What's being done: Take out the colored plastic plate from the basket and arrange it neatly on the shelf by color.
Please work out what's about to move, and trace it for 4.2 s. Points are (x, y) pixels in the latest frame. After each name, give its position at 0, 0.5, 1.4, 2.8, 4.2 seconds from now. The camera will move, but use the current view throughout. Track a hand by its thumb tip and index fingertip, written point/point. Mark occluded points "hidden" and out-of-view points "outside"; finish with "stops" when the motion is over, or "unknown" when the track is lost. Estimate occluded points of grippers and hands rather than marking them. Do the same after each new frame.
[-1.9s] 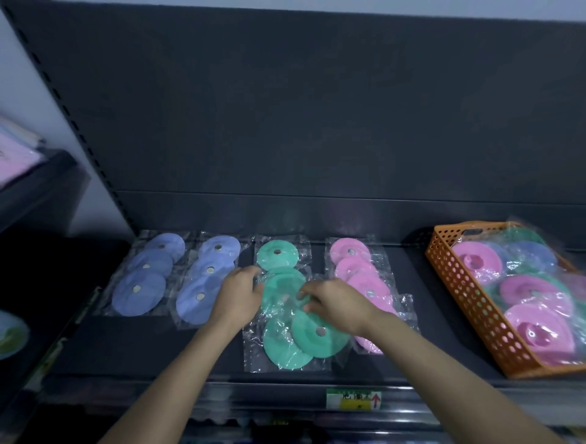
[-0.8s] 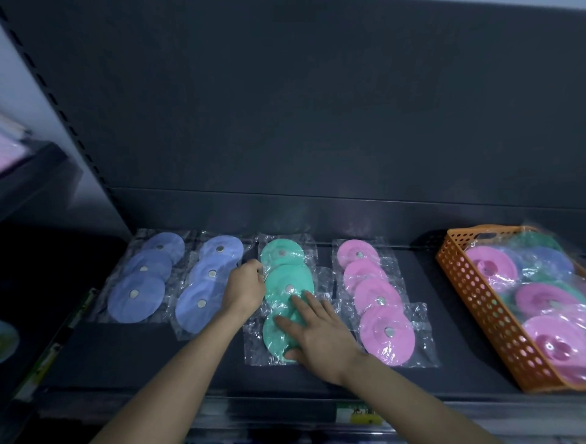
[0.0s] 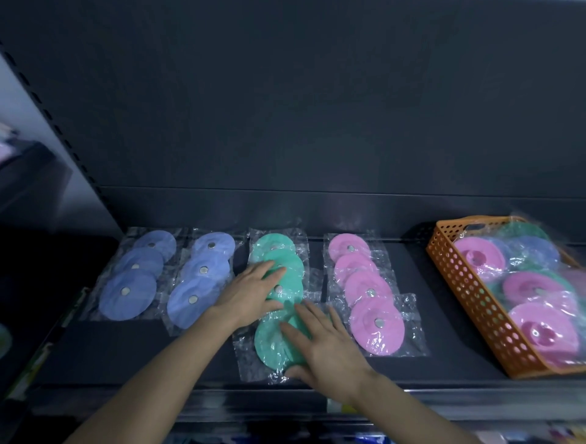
green plastic plate in wrapper: (277, 341) (277, 341) (275, 321) (290, 303) (290, 303)
left hand: (282, 301)/(284, 262) (275, 296)/(271, 267) (257, 300)/(250, 303) (287, 280)/(281, 255) (292, 257)/(273, 237)
right hand: (285, 367)/(278, 315) (285, 369)/(286, 314) (287, 370)/(281, 312) (344, 293)/(350, 264) (343, 253)/(351, 244)

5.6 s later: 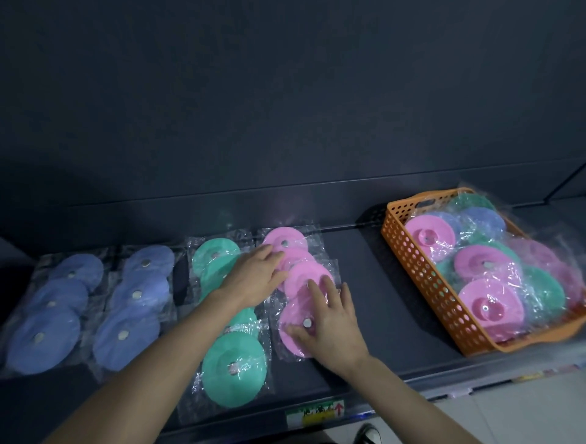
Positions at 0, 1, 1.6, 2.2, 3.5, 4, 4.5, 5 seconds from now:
pink plastic plate in wrapper: (491, 308) (491, 308) (491, 308) (491, 308) (452, 212) (429, 244) (405, 257) (402, 256)
pink plastic plate in wrapper: (486, 265) (486, 265) (486, 265) (486, 265) (504, 263) (527, 261) (535, 273) (559, 201)
left hand: (285, 268)/(283, 246) (293, 270)/(287, 237) (314, 270)/(308, 235) (469, 268)/(458, 247) (423, 211)/(431, 217) (416, 255)/(432, 242) (397, 270)/(392, 247) (386, 266)/(366, 244)
right hand: (286, 323)/(310, 277) (298, 328)/(313, 281) (331, 299)/(344, 261) (508, 264)/(505, 248) (492, 284)/(487, 244) (506, 274)/(509, 245) (515, 280)/(547, 236) (559, 196)/(573, 187)

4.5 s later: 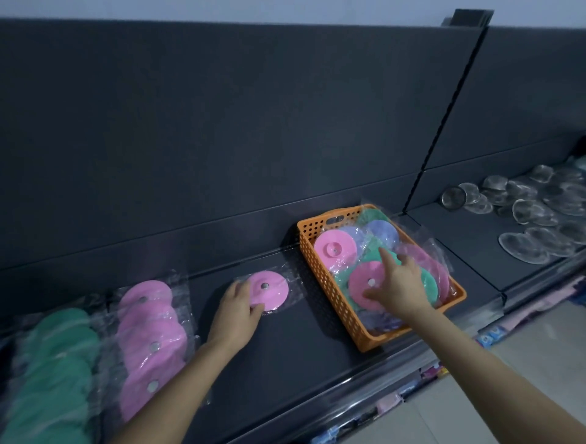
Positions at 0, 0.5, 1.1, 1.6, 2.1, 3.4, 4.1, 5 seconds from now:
pink plastic plate in wrapper: (266, 290) (269, 289) (247, 291) (246, 286) (245, 287) (236, 279) (235, 283) (232, 274)
pink plastic plate in wrapper: (371, 284) (343, 224) (275, 312) (267, 307) (267, 307) (267, 307) (248, 308) (240, 297)
pink plastic plate in wrapper: (335, 249) (335, 249) (335, 249) (331, 247) (334, 250) (282, 270) (280, 314) (274, 309)
pink plastic plate in wrapper: hidden hidden hidden hidden hidden (276, 278) (271, 338) (255, 328)
left hand: (259, 305)/(255, 282) (251, 302)/(234, 283) (234, 297)/(226, 298) (231, 308)/(230, 293) (236, 310)/(235, 298) (220, 302)/(221, 278) (224, 304)/(221, 290) (209, 291)/(207, 264)
right hand: (362, 292)/(381, 247) (356, 216)/(358, 209) (296, 298)/(289, 281) (337, 235)/(325, 227) (333, 250)/(345, 223) (289, 279)/(293, 264) (274, 371)/(265, 317) (263, 349)/(262, 302)

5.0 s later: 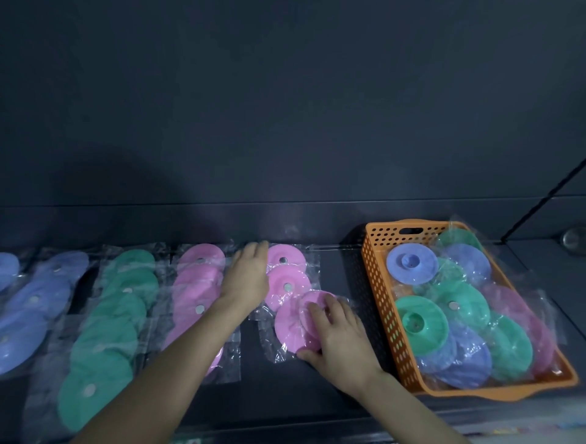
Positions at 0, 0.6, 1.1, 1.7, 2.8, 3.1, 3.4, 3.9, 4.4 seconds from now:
pink plastic plate in wrapper: (319, 313) (320, 312) (323, 303) (294, 320) (291, 348) stops
pink plastic plate in wrapper: (295, 325) (296, 322) (302, 323) (291, 308) (294, 312) stops
green plastic plate in wrapper: (418, 324) (418, 324) (418, 324) (418, 324) (418, 324) (418, 324) (418, 324) (433, 322) (428, 289)
green plastic plate in wrapper: (459, 306) (459, 306) (459, 306) (459, 306) (459, 306) (459, 306) (459, 306) (459, 306) (444, 301)
left hand: (259, 272)/(263, 244) (279, 271)/(284, 250) (262, 294)/(269, 284) (255, 289)/(258, 287) (264, 324)/(264, 311) (294, 319)/(293, 298) (360, 315)/(360, 288) (460, 352)/(436, 297) (420, 292)/(433, 268)
right hand: (298, 349)/(307, 300) (295, 345)/(310, 296) (336, 320)/(326, 298) (313, 360)/(298, 329) (308, 387)/(302, 345) (323, 337)/(320, 311) (405, 318)/(403, 305) (486, 310)/(499, 283) (483, 310)/(474, 311)

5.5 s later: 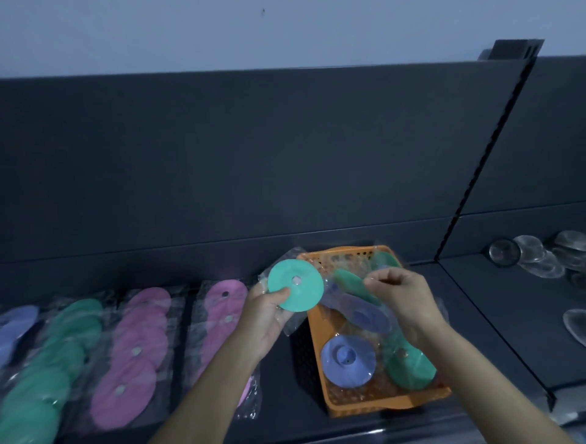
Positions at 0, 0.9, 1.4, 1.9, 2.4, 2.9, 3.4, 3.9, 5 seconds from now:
green plastic plate in wrapper: (296, 285) (302, 273) (283, 284) (305, 280) (283, 273) (282, 276) (297, 286) stops
green plastic plate in wrapper: (355, 285) (328, 288) (311, 296) (332, 298) (304, 297) (293, 304) (306, 312) stops
green plastic plate in wrapper: (370, 295) (370, 295) (370, 295) (370, 295) (370, 295) (370, 295) (370, 295) (370, 295) (430, 269)
blue plastic plate in wrapper: (388, 282) (388, 282) (388, 282) (388, 282) (388, 282) (415, 271) (428, 268) (436, 270) (433, 273)
orange plastic basket: (368, 330) (368, 330) (376, 330) (426, 322) (419, 322) (418, 320) (428, 318) stops
left hand: (292, 293)/(293, 275) (301, 273)/(310, 269) (291, 297)/(285, 284) (315, 296)/(304, 283) (285, 287)/(278, 279) (278, 290)/(275, 282) (290, 292)/(277, 268) (323, 304)/(319, 274) (448, 298)/(419, 242)
right hand: (364, 282)/(364, 285) (356, 301)/(360, 297) (425, 305)/(408, 290) (471, 293)/(452, 283) (437, 272)/(443, 245) (435, 266)/(435, 267) (446, 258)/(438, 258) (452, 261)/(438, 258) (440, 266)/(432, 259)

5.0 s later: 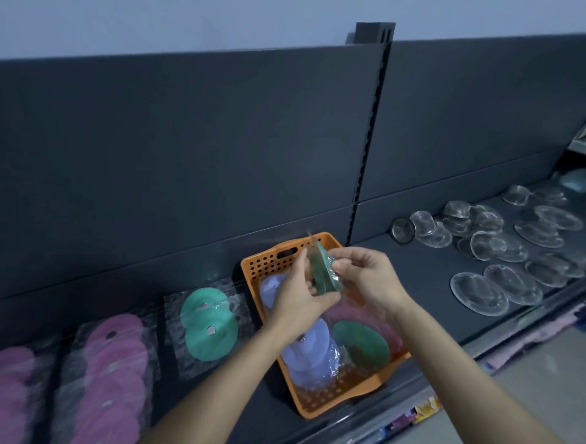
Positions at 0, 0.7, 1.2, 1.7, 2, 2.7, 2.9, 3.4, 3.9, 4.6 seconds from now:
green plastic plate in wrapper: (321, 269) (266, 251) (216, 269) (126, 356) (20, 412) outside outside outside outside outside
blue plastic plate in wrapper: (328, 271) (300, 263) (259, 275) (189, 338) (153, 342) outside outside outside outside outside
left hand: (341, 296)/(312, 241) (257, 260)/(265, 250) (209, 276)/(220, 268) (127, 364)/(136, 346) (19, 429)/(36, 398) outside outside outside outside outside
right hand: (332, 264)/(324, 259) (316, 266)/(313, 251) (270, 286)/(269, 275) (201, 337)/(202, 340) (165, 343)/(164, 346) outside outside outside outside outside

